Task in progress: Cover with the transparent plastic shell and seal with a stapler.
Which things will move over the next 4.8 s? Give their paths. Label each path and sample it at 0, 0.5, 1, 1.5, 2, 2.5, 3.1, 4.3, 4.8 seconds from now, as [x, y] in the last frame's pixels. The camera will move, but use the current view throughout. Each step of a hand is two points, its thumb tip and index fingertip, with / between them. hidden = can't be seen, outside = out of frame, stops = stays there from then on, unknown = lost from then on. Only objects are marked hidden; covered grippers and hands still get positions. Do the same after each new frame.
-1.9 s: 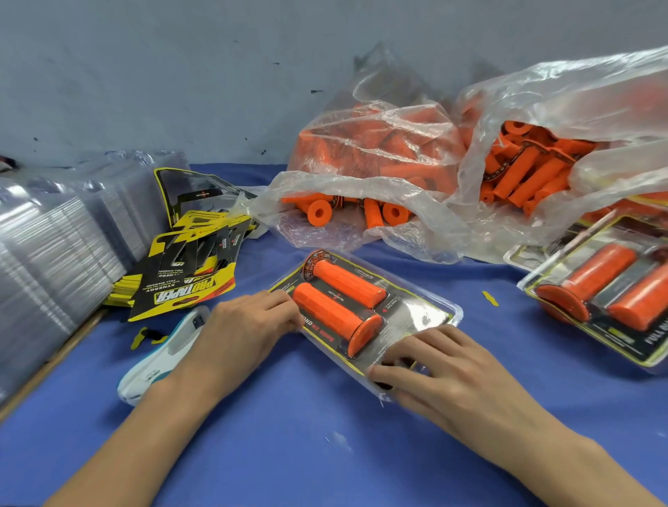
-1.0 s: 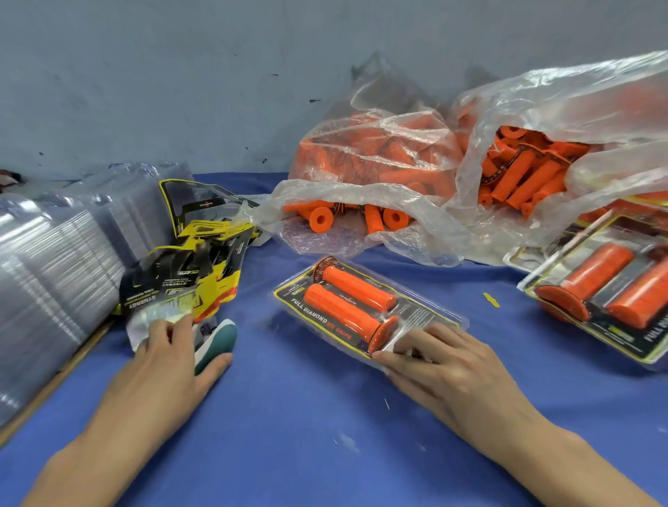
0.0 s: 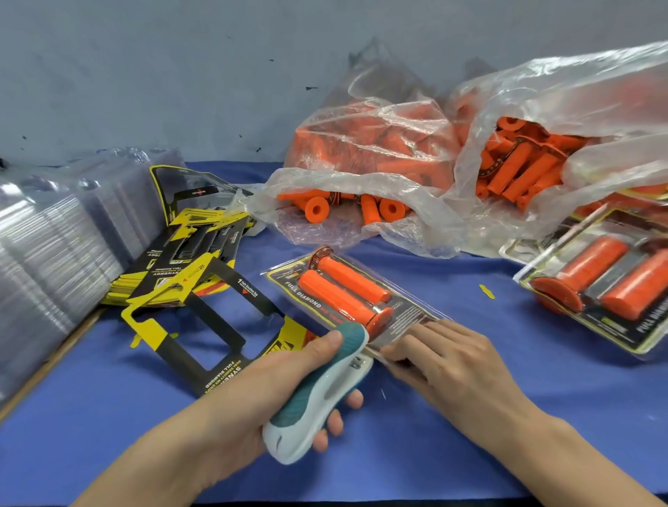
teal and white stapler: [318, 392] [330, 397] [318, 394] [298, 368] [328, 397] [342, 385] [349, 394] [210, 319] [183, 336]
yellow and black insert card: [214, 329] [214, 329] [214, 329] [214, 329] [214, 329] [214, 329] [214, 329] [146, 280] [144, 296]
left hand: [347, 330]/[365, 367] [364, 345]/[378, 384] [350, 340]/[363, 370] [324, 318]/[344, 352] [360, 345]/[373, 383] [377, 332]/[387, 373] [386, 338]/[388, 386] [225, 329]/[189, 306] [284, 296]/[279, 277]
right hand: [386, 345]/[399, 355] [380, 357]/[404, 365] [392, 364]/[401, 374] [401, 369]/[390, 367] [395, 364]/[385, 364] [395, 359]/[399, 369] [383, 369]/[374, 328] [412, 358]/[405, 353] [419, 364]/[407, 356]

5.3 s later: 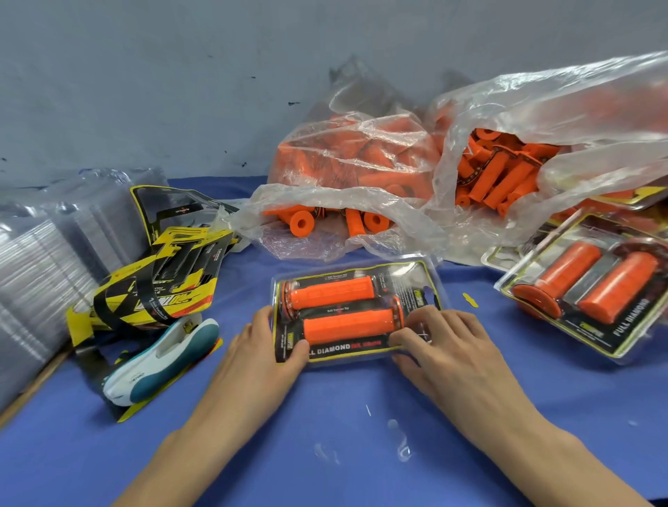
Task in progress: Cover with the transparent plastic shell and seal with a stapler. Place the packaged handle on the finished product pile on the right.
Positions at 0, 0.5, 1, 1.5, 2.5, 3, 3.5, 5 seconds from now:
blister pack of orange grips: [358, 310] [364, 310] [368, 312] [388, 301] [544, 247] outside outside hidden
left hand: [305, 336]/[277, 302] [344, 359]/[336, 342] [348, 359]/[343, 364] [337, 305]/[331, 306] [500, 246]/[478, 264] unknown
right hand: [407, 352]/[405, 346] [393, 363]/[381, 357] [383, 359]/[377, 360] [425, 259]/[410, 226] [646, 189]/[569, 194] unknown

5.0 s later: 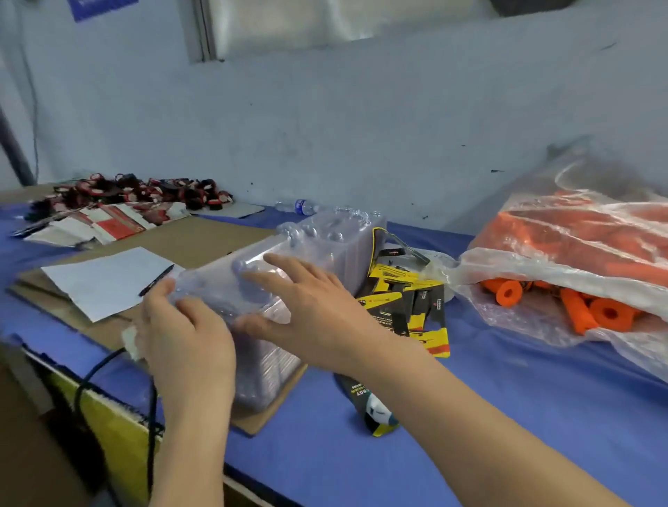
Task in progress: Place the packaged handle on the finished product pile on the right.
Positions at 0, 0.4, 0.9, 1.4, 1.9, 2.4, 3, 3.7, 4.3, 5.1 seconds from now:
clear plastic clamshell: hidden hidden hidden hidden hidden hidden hidden [248, 274] [246, 261] [374, 77]
left hand: [180, 297]/[168, 275] [161, 307]/[164, 279] [166, 305]/[167, 279] [163, 305]/[165, 280] [158, 305]/[162, 280] [161, 306]/[164, 281] [163, 303]/[166, 280] [176, 302]/[176, 277] [166, 305]/[169, 279] [221, 258]/[233, 237]
right hand: [239, 320]/[242, 270] [230, 316]/[241, 304] [260, 300]/[208, 300] [239, 313]/[211, 293] [237, 320]/[215, 303] [240, 307]/[209, 308] [257, 301]/[209, 287] [231, 323]/[227, 303] [231, 294]/[176, 275] outside

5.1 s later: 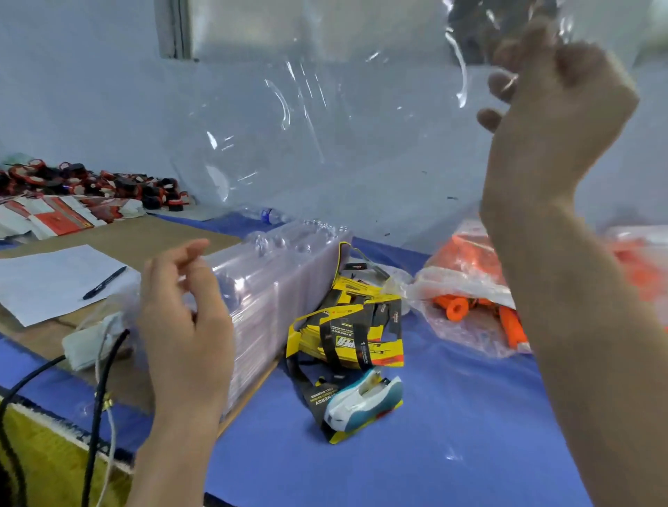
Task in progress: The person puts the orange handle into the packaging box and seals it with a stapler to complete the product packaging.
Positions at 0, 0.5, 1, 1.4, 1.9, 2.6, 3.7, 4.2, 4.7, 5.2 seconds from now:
clear plastic clamshell: [355, 110] [592, 371] [653, 453] [646, 474] [664, 477] outside [626, 420] [645, 446] [623, 452] [614, 464]
left hand: [195, 264]/[209, 244] [377, 326]/[382, 335] [412, 388]/[412, 398] [418, 404]/[415, 412] [428, 405]/[429, 415] [425, 351]/[449, 379] [414, 388]/[407, 372] [422, 416]/[413, 390] [424, 423]/[415, 403] [331, 333]/[316, 337]
right hand: [534, 33]/[514, 51] outside outside outside [542, 492]/[520, 463] outside [621, 413]/[616, 397] [618, 476]/[591, 479] [559, 433]/[538, 406] [582, 451]/[569, 436]

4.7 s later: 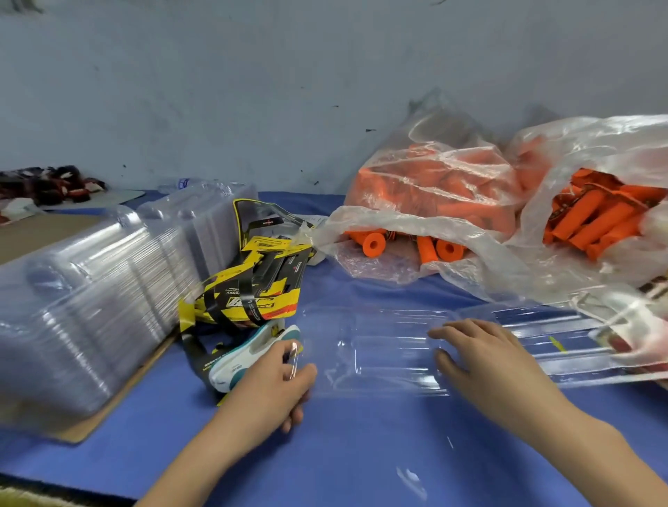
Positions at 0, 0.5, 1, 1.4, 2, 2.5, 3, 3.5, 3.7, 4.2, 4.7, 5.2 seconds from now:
yellow and black insert card: [221, 319] [225, 325] [231, 307] [217, 289] [309, 284] [433, 310] [462, 309] [454, 313] [452, 305] [390, 264] [376, 322] [387, 358]
clear plastic clamshell: [470, 350] [470, 362] [478, 377] [510, 401] [510, 401] [510, 401] [510, 401] [510, 401] [510, 401] [510, 401] [527, 412] [520, 392]
left hand: [311, 365]/[306, 347] [206, 299]/[200, 306] [204, 272]/[208, 275] [198, 254]/[202, 259] [317, 244]/[324, 245] [339, 294]/[365, 272] [383, 371]/[408, 319] [409, 390]/[413, 316] [411, 382]/[415, 318] [308, 258]/[311, 281] [306, 298]/[316, 311] [322, 324]/[325, 339]
right hand: [436, 344]/[424, 323] [454, 355]/[448, 344] [437, 346]/[425, 332] [281, 383]/[260, 344] [418, 258]/[386, 247] [501, 273]/[477, 263] [533, 284]/[514, 274] [520, 288]/[494, 280] [521, 290]/[487, 281] [560, 267]/[509, 288] [502, 330]/[511, 350] [486, 308]/[491, 319]

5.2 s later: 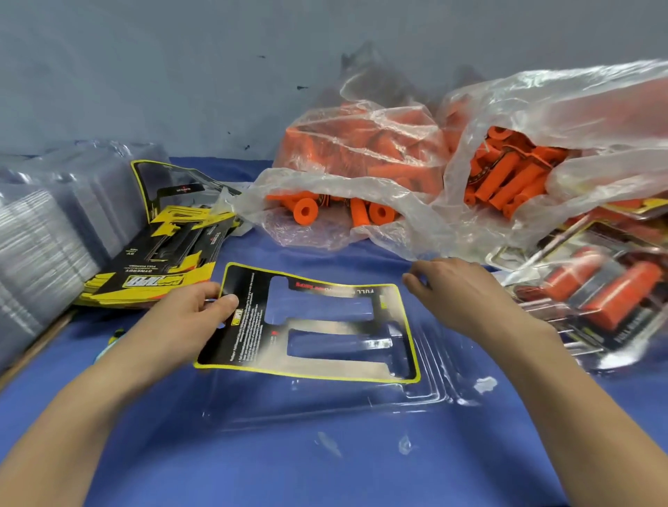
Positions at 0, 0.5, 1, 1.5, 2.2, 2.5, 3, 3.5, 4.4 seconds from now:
yellow and black insert card: [313, 326] [321, 342] [325, 344] [327, 332] [326, 339] [326, 345] [332, 345] [330, 346] [342, 343]
left hand: [237, 297]/[243, 313] [242, 314]/[251, 328] [246, 306]/[242, 286] [255, 299]/[256, 263] [249, 301]/[254, 272] [245, 312]/[251, 302] [260, 324]/[258, 316] [251, 321]/[251, 309] [317, 340]/[321, 319]
right hand: [409, 267]/[415, 279] [414, 268]/[414, 275] [409, 282]/[405, 285] [408, 287]/[400, 285] [405, 293]/[398, 282] [406, 292]/[400, 291] [409, 291]/[403, 292] [409, 290]/[402, 292] [403, 289]/[404, 293]

